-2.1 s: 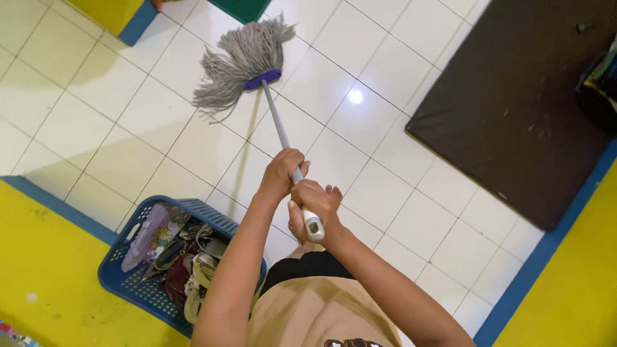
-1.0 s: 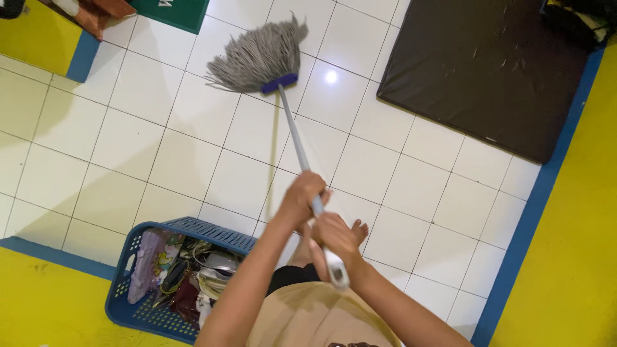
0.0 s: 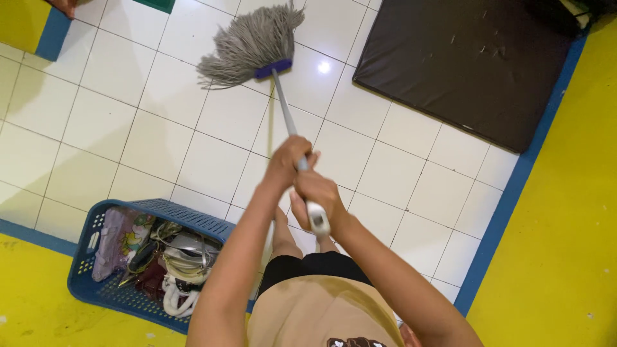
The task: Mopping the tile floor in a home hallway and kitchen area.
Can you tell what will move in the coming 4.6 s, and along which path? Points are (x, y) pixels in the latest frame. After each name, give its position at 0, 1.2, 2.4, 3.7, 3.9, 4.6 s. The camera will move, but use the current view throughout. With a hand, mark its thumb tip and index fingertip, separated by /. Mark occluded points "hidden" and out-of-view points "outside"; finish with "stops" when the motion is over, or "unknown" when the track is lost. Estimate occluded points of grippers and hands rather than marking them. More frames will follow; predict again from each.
string mop with grey handle and purple clamp: (288, 116) (356, 168) (358, 170) (461, 204) (522, 223) (495, 203)
left hand: (318, 155)/(304, 158) (382, 223)/(370, 224) (373, 202)/(361, 208) (488, 196)/(468, 199) (548, 220)/(524, 221) (502, 188)/(495, 189)
right hand: (297, 192)/(302, 197) (377, 276)/(384, 284) (367, 261)/(370, 268) (578, 248)/(573, 269) outside outside

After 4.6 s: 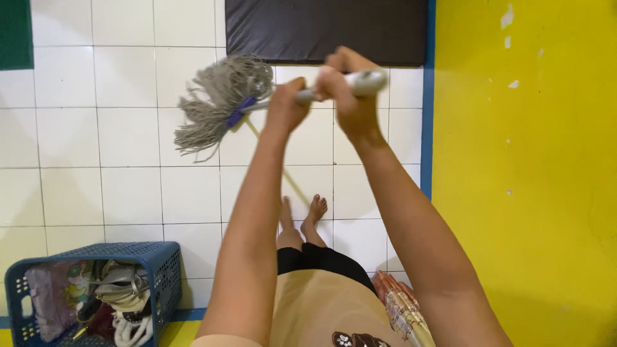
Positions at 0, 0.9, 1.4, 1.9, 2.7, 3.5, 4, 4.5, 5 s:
string mop with grey handle and purple clamp: (266, 105) (407, 104) (389, 103) (485, 118) (370, 112) (334, 144) (326, 161) (242, 160) (278, 167)
left hand: (312, 92)/(306, 96) (452, 105)/(445, 104) (436, 94)/(426, 99) (518, 132)/(514, 127) (414, 86)/(410, 89) (386, 120)/(376, 123) (383, 135)/(381, 135) (291, 140)/(288, 140) (327, 139)/(322, 141)
right hand: (328, 66)/(340, 85) (506, 71)/(516, 92) (518, 47)/(523, 67) (595, 109)/(594, 135) (486, 47)/(491, 66) (413, 115)/(418, 135) (391, 139)/(402, 155) (285, 162)/(292, 174) (325, 167)/(335, 183)

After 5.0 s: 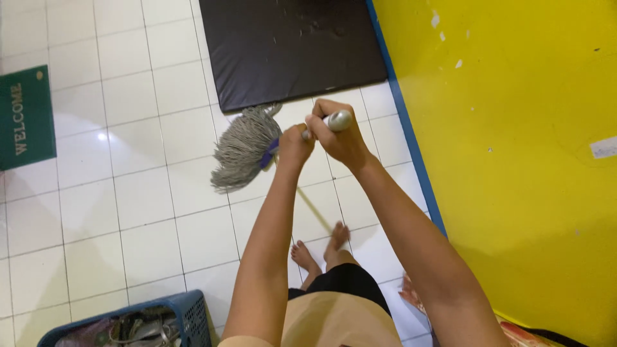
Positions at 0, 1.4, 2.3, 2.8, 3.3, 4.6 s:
string mop with grey handle and purple clamp: (276, 149) (321, 173) (398, 180) (328, 199) (279, 233) (332, 251)
left hand: (313, 129)/(309, 134) (346, 177)/(342, 165) (426, 181)/(417, 183) (354, 189)/(351, 190) (306, 210)/(302, 215) (360, 235)/(355, 239)
right hand: (309, 118)/(320, 130) (354, 175)/(363, 180) (469, 197)/(474, 209) (393, 195)/(398, 206) (329, 224)/(334, 230) (392, 276)/(396, 287)

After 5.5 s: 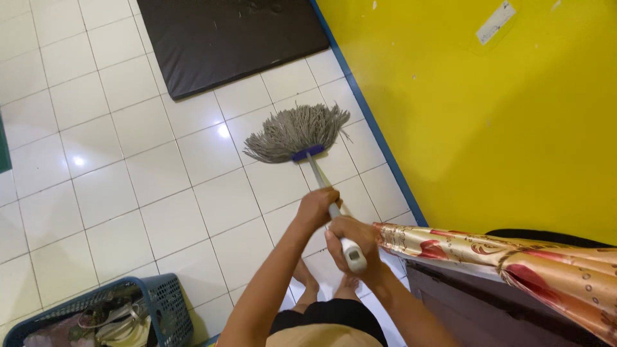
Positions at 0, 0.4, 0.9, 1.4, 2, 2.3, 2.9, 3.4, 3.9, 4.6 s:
string mop with grey handle and purple clamp: (320, 178) (328, 170) (362, 199) (386, 224) (385, 212) (408, 247) (377, 238) (349, 294) (347, 297) outside
left hand: (338, 202)/(334, 202) (344, 194)/(339, 194) (379, 221)/(374, 221) (406, 245)/(399, 244) (399, 235)/(395, 234) (426, 272)/(421, 268) (387, 256)/(385, 253) (384, 304)/(377, 306) (371, 299)/(364, 302) outside
right hand: (327, 231)/(334, 237) (341, 221)/(345, 228) (400, 256)/(402, 263) (433, 290)/(437, 301) (425, 277)/(427, 285) (469, 322)/(467, 330) (410, 313)/(413, 321) outside outside outside

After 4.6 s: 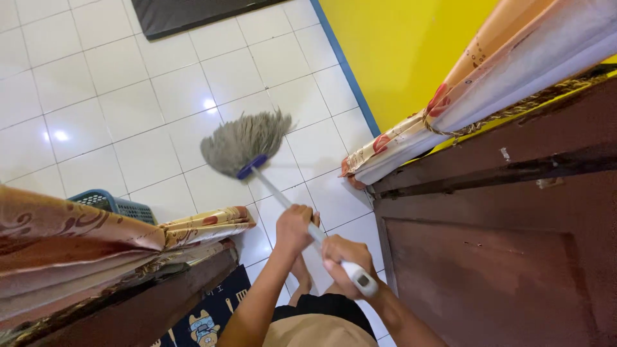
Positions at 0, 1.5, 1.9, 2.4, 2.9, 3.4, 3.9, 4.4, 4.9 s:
string mop with grey handle and purple clamp: (280, 197) (335, 234) (358, 265) (357, 273) (348, 267) (361, 328) (348, 307) outside outside
left hand: (316, 213)/(307, 219) (361, 260)/(355, 260) (378, 294)/(377, 290) (381, 298)/(375, 298) (362, 283)/(358, 282) (369, 341)/(365, 339) (350, 321)/(350, 319) outside outside
right hand: (327, 260)/(337, 264) (389, 325)/(390, 334) outside outside outside outside outside outside outside

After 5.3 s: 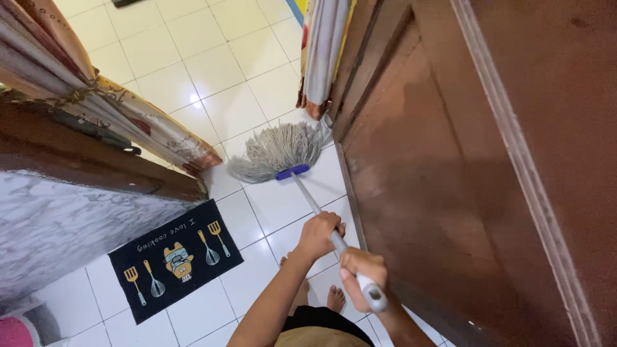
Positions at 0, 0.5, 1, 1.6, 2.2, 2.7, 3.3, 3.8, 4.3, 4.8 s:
string mop with grey handle and purple clamp: (310, 199) (318, 202) (337, 238) (349, 256) (323, 251) (318, 289) (313, 284) (337, 297) (344, 307) outside
left hand: (344, 227)/(334, 230) (342, 225)/(333, 228) (364, 268)/(358, 267) (377, 278)/(368, 279) (346, 268)/(339, 272) (352, 302)/(346, 309) (338, 296)/(331, 304) (357, 314)/(350, 317) (363, 315)/(357, 318) outside
right hand: (344, 270)/(354, 279) (344, 269)/(352, 277) (376, 325)/(385, 337) outside outside outside outside outside outside outside

